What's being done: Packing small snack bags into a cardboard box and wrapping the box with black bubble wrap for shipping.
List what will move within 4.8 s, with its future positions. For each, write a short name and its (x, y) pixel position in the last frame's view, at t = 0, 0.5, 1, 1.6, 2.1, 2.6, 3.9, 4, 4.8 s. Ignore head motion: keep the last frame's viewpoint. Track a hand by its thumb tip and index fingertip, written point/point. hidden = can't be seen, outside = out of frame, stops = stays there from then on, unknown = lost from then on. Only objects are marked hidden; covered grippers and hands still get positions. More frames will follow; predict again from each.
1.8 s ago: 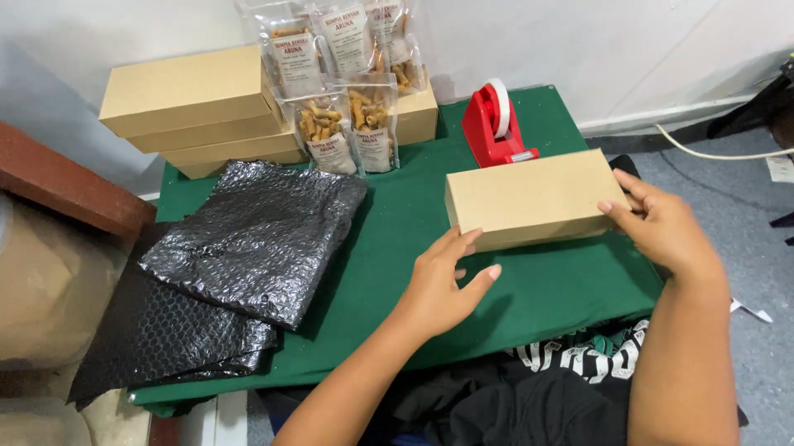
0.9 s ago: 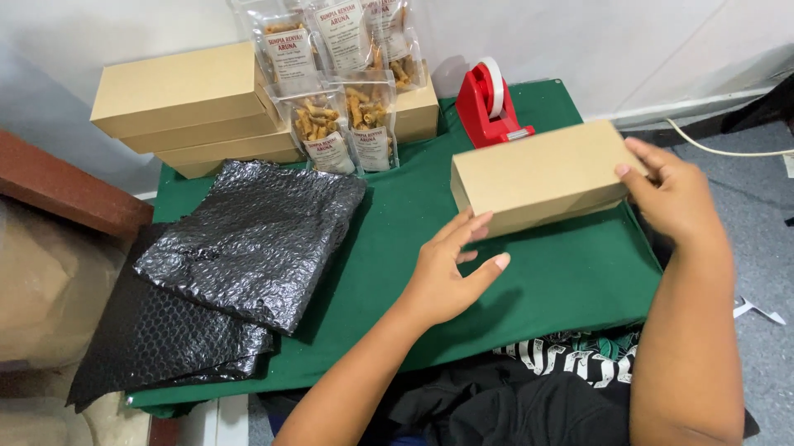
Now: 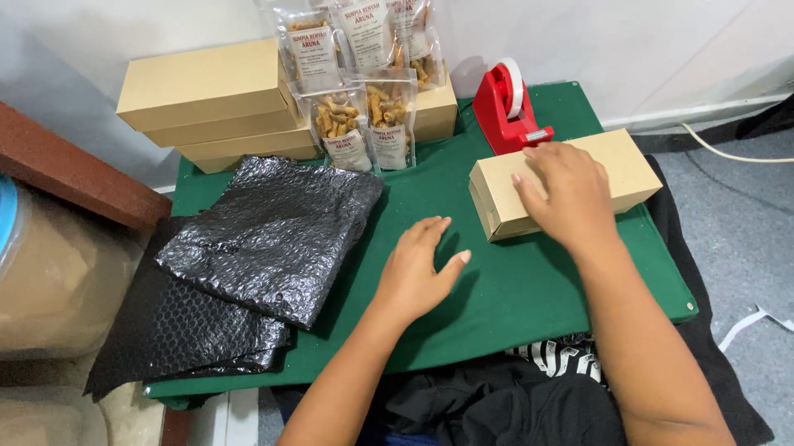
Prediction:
tan cardboard box: (564, 182) (559, 187) (375, 220) (375, 220) (375, 220) (375, 220) (375, 220) (375, 220) (438, 206)
red tape dispenser: (507, 110) (507, 110) (507, 110) (517, 115) (576, 120) (566, 122) (538, 115) stops
left hand: (465, 258)/(447, 220) (505, 215)/(477, 206) (344, 211)/(306, 175) (561, 301)/(549, 245) (579, 353)/(597, 291) (588, 339)/(568, 333) (547, 260)/(519, 214) (545, 283)/(524, 234) (383, 213)/(354, 185)
right hand: (519, 181)/(525, 157) (615, 169)/(633, 160) (517, 187)/(527, 166) (525, 148)/(557, 131) (588, 159)/(614, 157) (578, 160)/(599, 148) (537, 161)/(585, 128) (548, 164)/(580, 139) (516, 206)/(520, 172)

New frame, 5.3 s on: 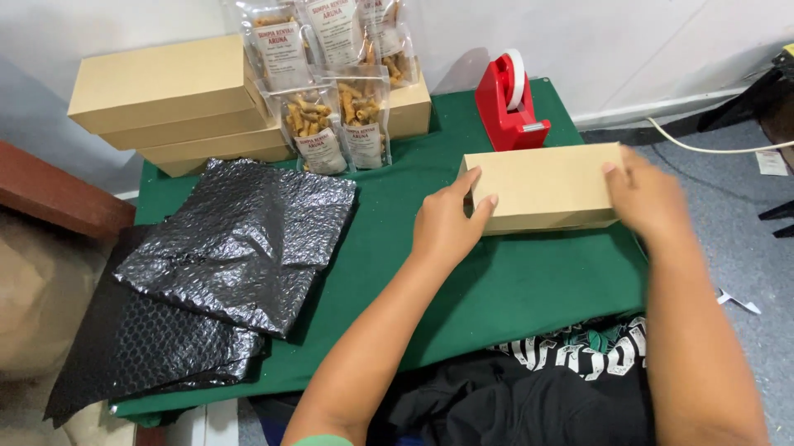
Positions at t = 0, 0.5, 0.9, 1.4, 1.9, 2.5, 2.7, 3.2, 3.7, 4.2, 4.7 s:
black bubble wrap sheet: (239, 242) (239, 242) (239, 242) (256, 244) (293, 221) (291, 218) (298, 230) (313, 140) (367, 168) (348, 200) (344, 179)
left hand: (491, 199)/(476, 171) (473, 213)/(462, 180) (318, 256)/(279, 221) (282, 249)/(277, 245) (320, 227)/(320, 232) (144, 145)/(122, 152) (134, 157)/(118, 155) (149, 88)/(147, 76) (232, 212)/(170, 197) (196, 227)/(217, 155) (229, 180)/(219, 122)
right hand: (610, 167)/(613, 151) (600, 169)/(609, 141) (378, 245)/(370, 235) (369, 215)/(367, 186) (378, 211)/(417, 133) (410, 182)/(418, 159) (424, 180)/(443, 151) (442, 166)/(477, 105) (509, 108)/(539, 67) (524, 138)/(517, 99) (498, 87)/(514, 17)

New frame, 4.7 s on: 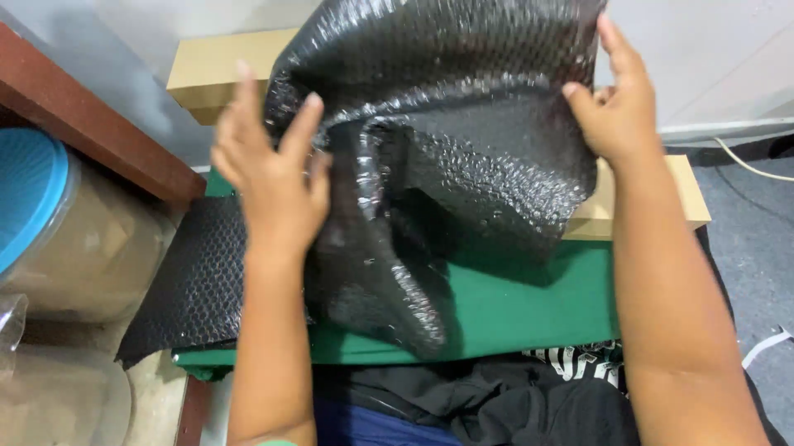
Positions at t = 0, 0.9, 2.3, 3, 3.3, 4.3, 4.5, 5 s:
black bubble wrap sheet: (428, 161) (424, 197) (413, 238) (431, 226) (430, 237) (404, 225) (411, 208) (407, 232)
left hand: (314, 156)/(319, 100) (344, 182)/(341, 164) (439, 205)/(417, 174) (432, 181)/(429, 151) (419, 211)/(406, 200) (300, 162)/(285, 149) (277, 177)/(264, 181) (385, 226)/(377, 201)
right hand: (576, 88)/(603, 20) (512, 212)/(499, 200) (456, 260)/(443, 225) (475, 266)/(460, 225) (479, 266)/(456, 229) (499, 205)/(487, 193) (512, 169)/(501, 169) (422, 243)/(426, 193)

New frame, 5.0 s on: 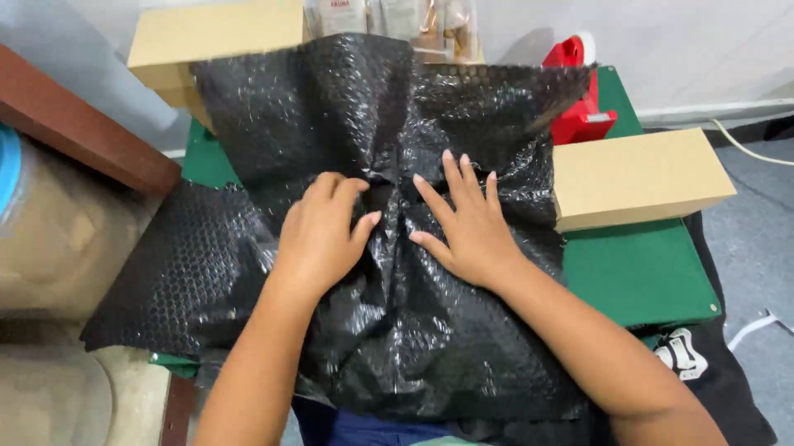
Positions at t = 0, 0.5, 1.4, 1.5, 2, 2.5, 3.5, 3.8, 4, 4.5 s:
tan cardboard box: (638, 178) (638, 178) (638, 178) (638, 178) (638, 178) (638, 178) (645, 170) (640, 172) (636, 173) (703, 131)
black bubble wrap sheet: (397, 223) (407, 230) (415, 217) (414, 220) (413, 207) stops
left hand: (373, 217)/(364, 189) (374, 221)/(335, 180) (402, 224)/(371, 177) (398, 235)/(376, 184) (401, 218)/(375, 175) (411, 220)/(385, 174) (562, 220)/(551, 181) (577, 209)/(555, 178) (579, 204)/(557, 183) (564, 195)/(565, 146)
right hand: (413, 235)/(417, 181) (451, 208)/(463, 162) (449, 226)/(451, 178) (447, 238)/(442, 196) (443, 226)/(440, 185) (435, 240)/(437, 196) (643, 148)/(640, 134) (638, 149)/(677, 127) (639, 147)/(689, 128) (725, 112)/outside

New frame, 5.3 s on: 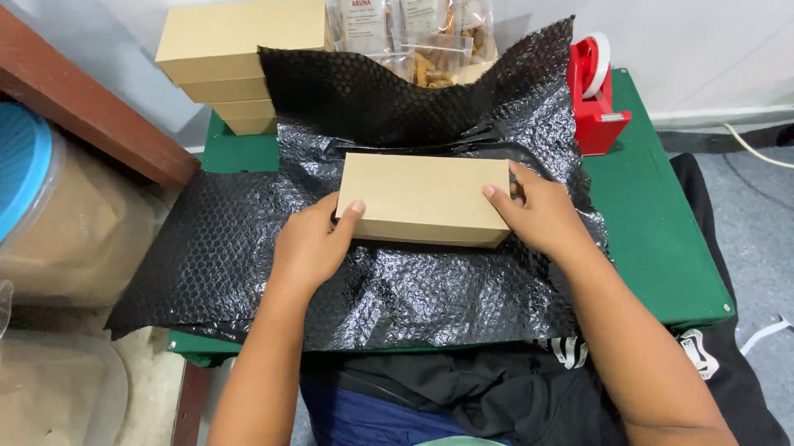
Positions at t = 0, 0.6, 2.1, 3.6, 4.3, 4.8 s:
left hand: (362, 203)/(344, 199) (366, 216)/(342, 210) (412, 338)/(406, 302) (358, 248)/(355, 227) (378, 240)/(351, 183) (368, 233)/(335, 189)
right hand: (488, 191)/(511, 166) (504, 186)/(519, 153) (460, 357)/(452, 292) (525, 231)/(533, 238) (469, 251)/(441, 185) (466, 246)/(440, 187)

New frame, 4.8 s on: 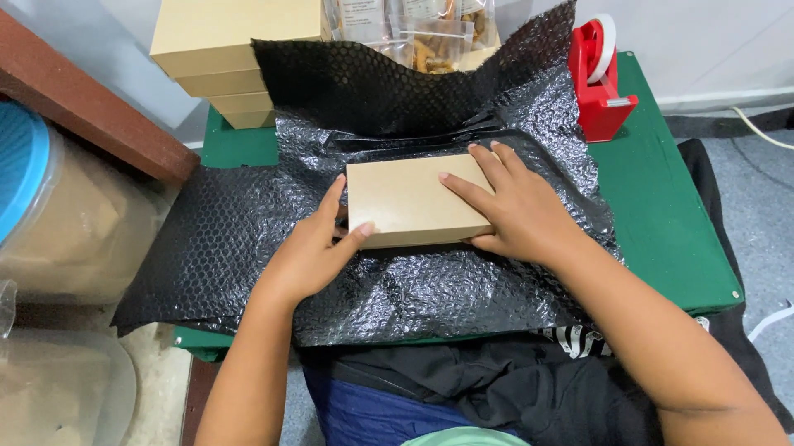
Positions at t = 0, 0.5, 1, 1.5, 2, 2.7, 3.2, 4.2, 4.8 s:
tan cardboard box: (426, 199) (488, 180) (604, 174) (605, 167) stops
black bubble wrap sheet: (428, 254) (404, 203) (373, 213) (386, 219) (390, 228) (368, 117) (402, 206) (388, 257) (418, 181)
left hand: (371, 225)/(338, 181) (321, 211)/(299, 192) (212, 199)/(207, 179) (276, 207)/(232, 159) (274, 178)/(266, 172) (236, 165)/(247, 163) (190, 171)/(231, 177) (261, 191)/(238, 181) (230, 129)/(197, 112)
right hand: (471, 236)/(444, 177) (531, 226)/(521, 163) (628, 232)/(635, 154) (492, 160)/(494, 103) (475, 172)/(481, 160) (531, 79)/(519, 63) (626, 167)/(615, 173) (457, 187)/(460, 177) (560, 85)/(596, 9)

